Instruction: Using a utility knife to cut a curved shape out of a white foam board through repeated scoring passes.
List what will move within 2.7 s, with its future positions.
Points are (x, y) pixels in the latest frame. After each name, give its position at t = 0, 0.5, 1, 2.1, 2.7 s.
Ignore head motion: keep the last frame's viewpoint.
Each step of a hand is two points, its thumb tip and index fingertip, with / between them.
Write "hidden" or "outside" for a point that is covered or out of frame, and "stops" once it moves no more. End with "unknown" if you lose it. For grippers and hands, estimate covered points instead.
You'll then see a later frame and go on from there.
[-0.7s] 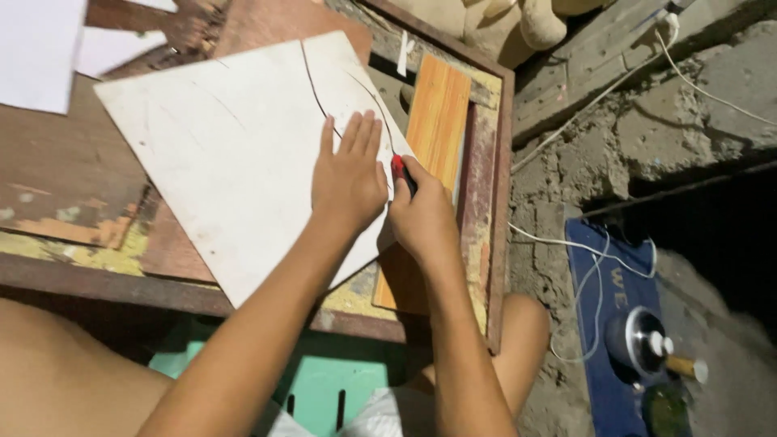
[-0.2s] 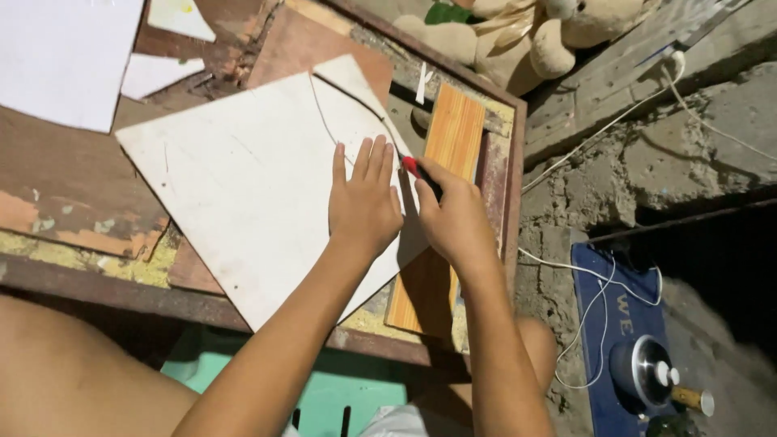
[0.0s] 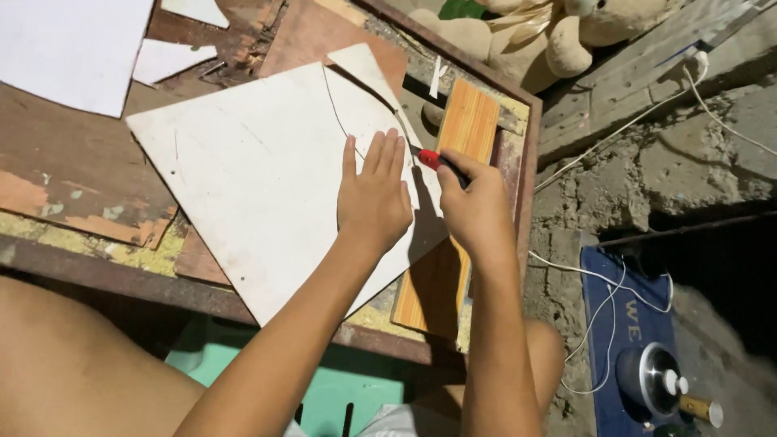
red and black utility knife: (435, 161) (433, 178) (450, 190) (489, 248) (435, 170)
left hand: (405, 180)/(401, 143) (406, 181)/(404, 144) (415, 189)/(419, 151) (411, 193)/(411, 151) (408, 185)/(407, 143)
right hand: (435, 172)/(436, 153) (431, 196)/(433, 174) (456, 208)/(457, 185) (515, 289)/(496, 251) (442, 181)/(436, 167)

